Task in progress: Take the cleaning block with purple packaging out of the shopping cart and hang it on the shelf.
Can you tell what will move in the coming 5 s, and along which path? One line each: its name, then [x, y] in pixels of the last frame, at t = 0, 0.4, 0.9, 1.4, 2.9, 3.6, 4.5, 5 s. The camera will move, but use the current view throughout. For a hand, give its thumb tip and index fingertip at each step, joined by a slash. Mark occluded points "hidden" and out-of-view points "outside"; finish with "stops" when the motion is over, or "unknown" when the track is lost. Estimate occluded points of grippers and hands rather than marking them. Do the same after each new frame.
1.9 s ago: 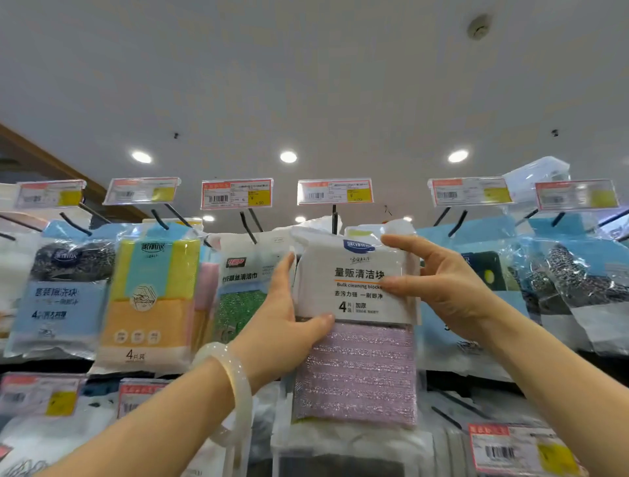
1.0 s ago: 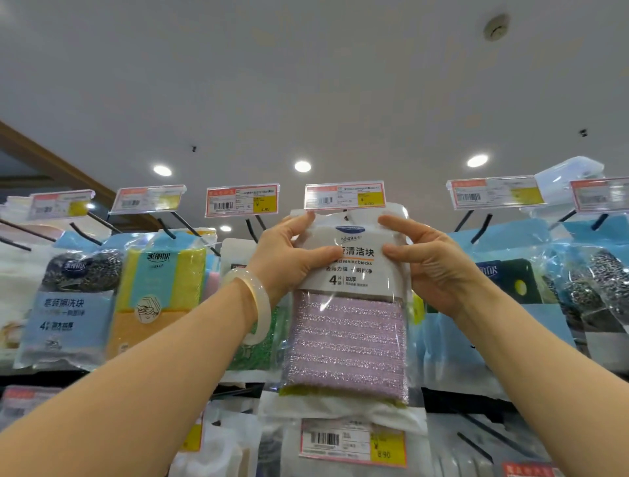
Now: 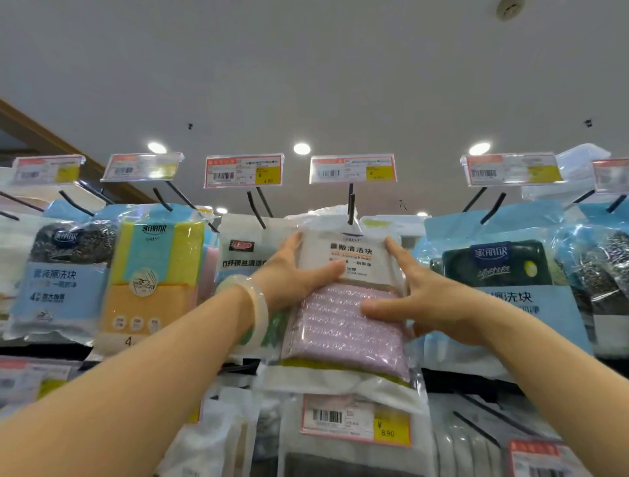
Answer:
left hand: [350, 275]/[308, 229] [331, 325]/[319, 255] [319, 345]/[328, 315] [235, 360]/[235, 306] unknown
right hand: [363, 317]/[372, 235] [360, 313]/[376, 254] [361, 331]/[355, 309] [230, 349]/[220, 313] unknown

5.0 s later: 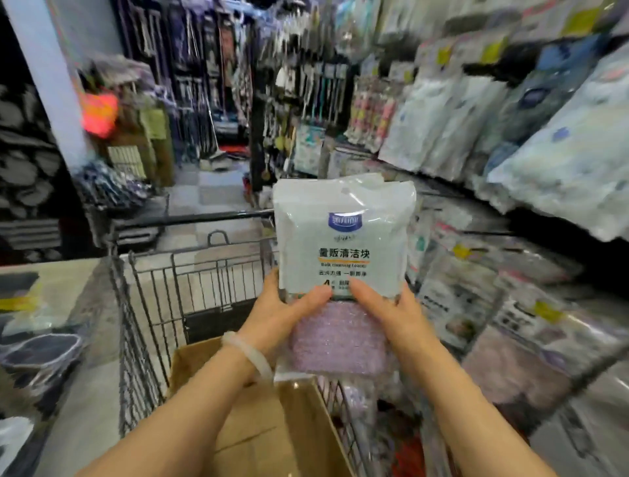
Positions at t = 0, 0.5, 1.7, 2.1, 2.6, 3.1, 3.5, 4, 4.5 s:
purple cleaning block pack: [342, 283] outside hidden hidden hidden hidden hidden hidden hidden
left hand: [333, 296]/[306, 266] outside unknown

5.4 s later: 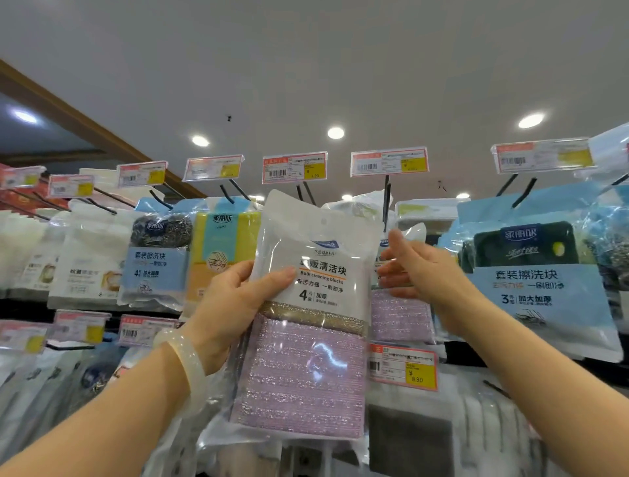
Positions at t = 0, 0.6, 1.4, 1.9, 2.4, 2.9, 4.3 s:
purple cleaning block pack: [310, 320] [325, 307] [402, 268] [403, 265] [397, 279] [401, 262] [400, 291]
purple cleaning block pack: hidden hidden [301, 306] [298, 302] [292, 301] [295, 299] [320, 276]
left hand: [295, 278]/[292, 268] [309, 265]/[294, 254] [287, 300]/[280, 265] [289, 296]/[282, 262] [281, 299]/[277, 262] [283, 298]/[279, 254] [288, 275]/[283, 234]
right hand: [385, 230]/[377, 255] [336, 306]/[354, 282] [409, 250]/[429, 212] [410, 243]/[434, 214] [401, 256]/[421, 220] [409, 238]/[431, 211] [389, 228]/[388, 221]

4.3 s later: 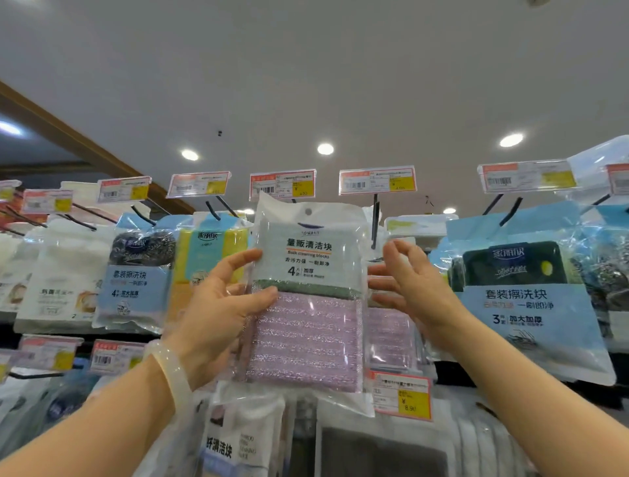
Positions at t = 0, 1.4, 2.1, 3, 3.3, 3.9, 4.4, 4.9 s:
purple cleaning block pack: [308, 300] [381, 299] [377, 298] [377, 298] [377, 298] [379, 300] [381, 293] [379, 302]
left hand: [274, 297]/[269, 254] [370, 302]/[344, 251] [305, 317]/[263, 291] [319, 310]/[261, 267] [299, 309]/[256, 265] [382, 318]/[347, 298] [365, 335]/[339, 311] [492, 321]/[468, 283]
right hand: [379, 248]/[378, 240] [384, 313]/[397, 249] [368, 300]/[372, 273] [307, 260]/[320, 275] [308, 252]/[316, 266] [379, 306]/[403, 301] [391, 310]/[410, 293] [514, 297]/[549, 272]

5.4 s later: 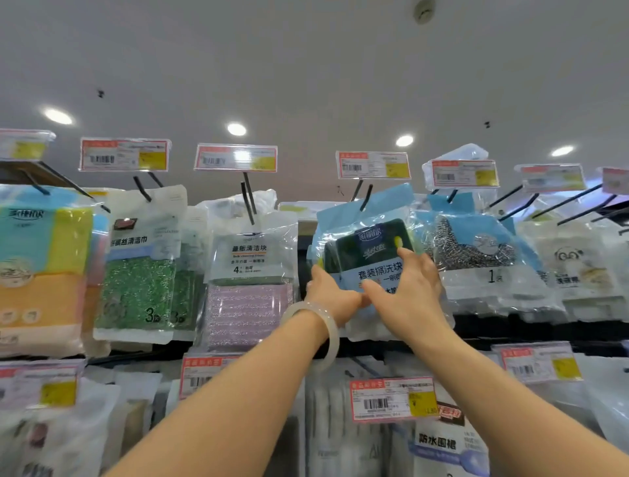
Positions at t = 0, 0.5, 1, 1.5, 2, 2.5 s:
left hand: [372, 296]/[336, 271] [349, 290]/[324, 278] [347, 296]/[317, 276] [263, 308]/[213, 275] [252, 307]/[203, 282] [231, 320]/[192, 286]
right hand: [365, 278]/[399, 243] [364, 273]/[393, 256] [357, 276]/[387, 254] [267, 273]/[296, 271] [261, 269]/[288, 265] [265, 279]/[299, 263]

